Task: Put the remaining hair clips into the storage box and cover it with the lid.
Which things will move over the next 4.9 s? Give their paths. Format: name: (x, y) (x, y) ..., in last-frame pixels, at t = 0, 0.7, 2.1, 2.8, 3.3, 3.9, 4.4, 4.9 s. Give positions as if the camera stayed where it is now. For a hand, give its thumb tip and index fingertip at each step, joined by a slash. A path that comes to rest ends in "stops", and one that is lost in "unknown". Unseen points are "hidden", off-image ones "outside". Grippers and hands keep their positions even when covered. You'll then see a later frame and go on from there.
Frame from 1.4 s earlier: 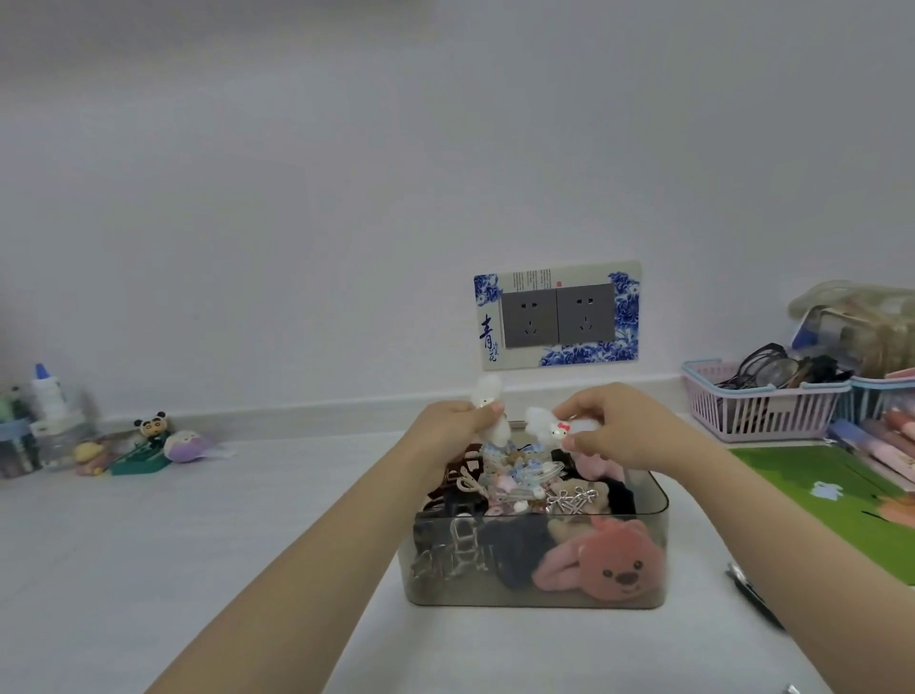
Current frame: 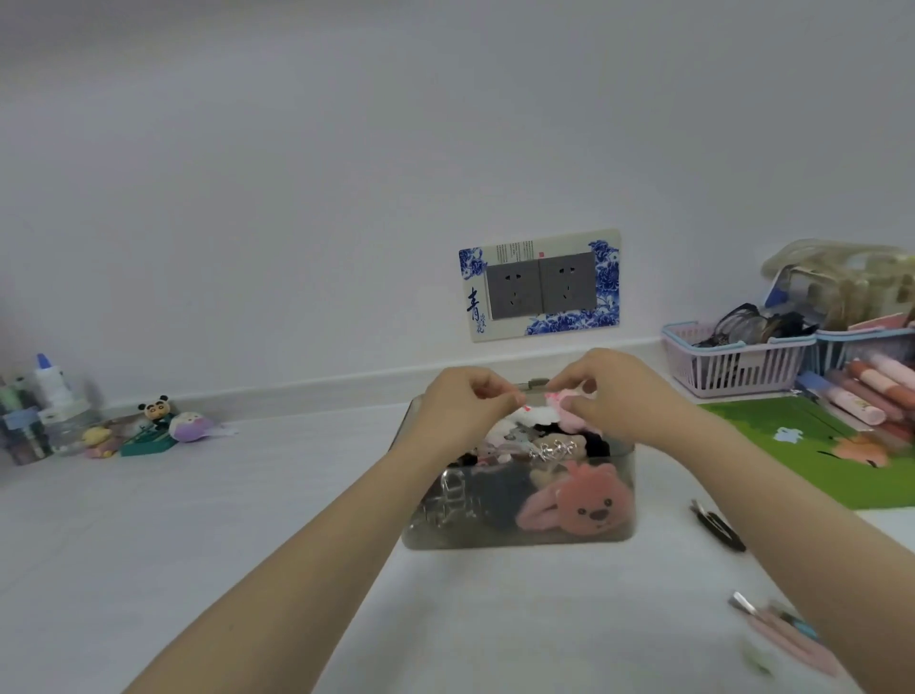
black hair clip: (718, 527) (718, 527) (729, 540) (730, 534) (667, 470) (493, 452) hidden hidden
pink and blue hair clips: (788, 632) (797, 640) (776, 484) (787, 481) (680, 405) (548, 409) hidden hidden
left hand: (529, 392)/(524, 400) (806, 658)/(779, 593) (738, 489)/(716, 471) (720, 493)/(769, 495) (676, 446)/(691, 440) (511, 426)/(511, 418) (486, 426)/(491, 429) (525, 426)/(532, 429)
right hand: (560, 393)/(542, 383) (804, 634)/(788, 592) (758, 474)/(782, 497) (769, 465)/(779, 491) (653, 387)/(660, 414) (529, 396)/(541, 412) (503, 454)/(504, 458) (549, 419)/(550, 434)

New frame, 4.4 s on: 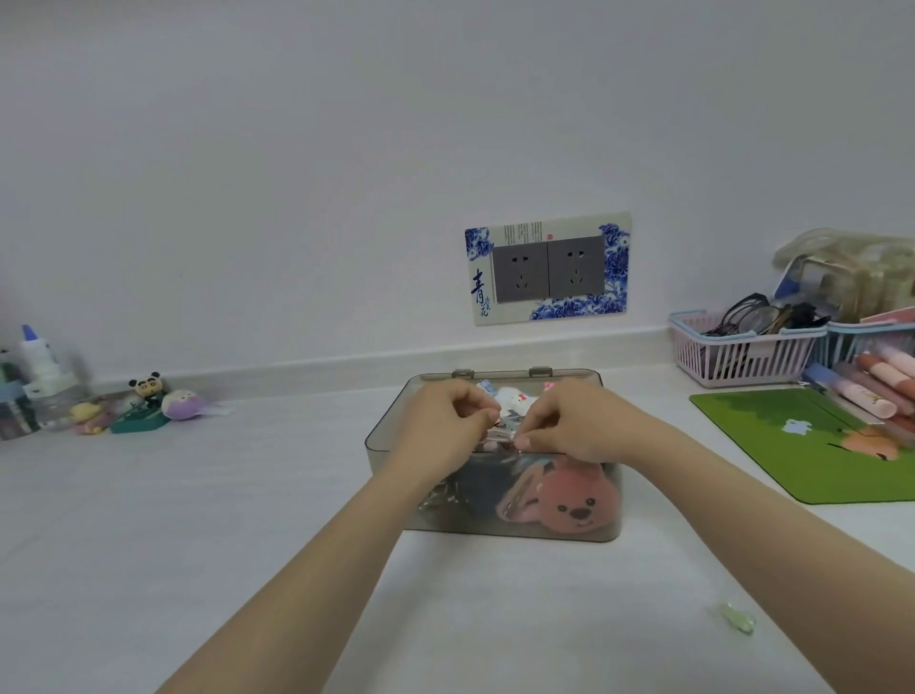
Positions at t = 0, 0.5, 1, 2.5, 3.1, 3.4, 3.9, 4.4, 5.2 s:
small clear purple claw clip: (857, 585) (857, 585) (857, 585) (545, 406) hidden hidden hidden hidden hidden
translucent hinged box lid: hidden hidden hidden (509, 376) (513, 334) (507, 354) (504, 343) (506, 303) (506, 390)
left hand: (495, 408)/(500, 411) (535, 408)/(543, 411) (754, 588)/(747, 549) (515, 427)/(517, 417) (461, 334)/(466, 340) (445, 350)/(443, 362) (419, 359)/(420, 360) (373, 292)/(407, 323) (421, 392)/(405, 383)
right hand: (512, 436)/(512, 441) (561, 401)/(561, 417) (803, 535)/(769, 501) (543, 415)/(527, 396) (575, 332)/(570, 329) (568, 335)/(586, 345) (586, 332)/(583, 353) (650, 270)/(605, 322) (588, 380)/(614, 358)

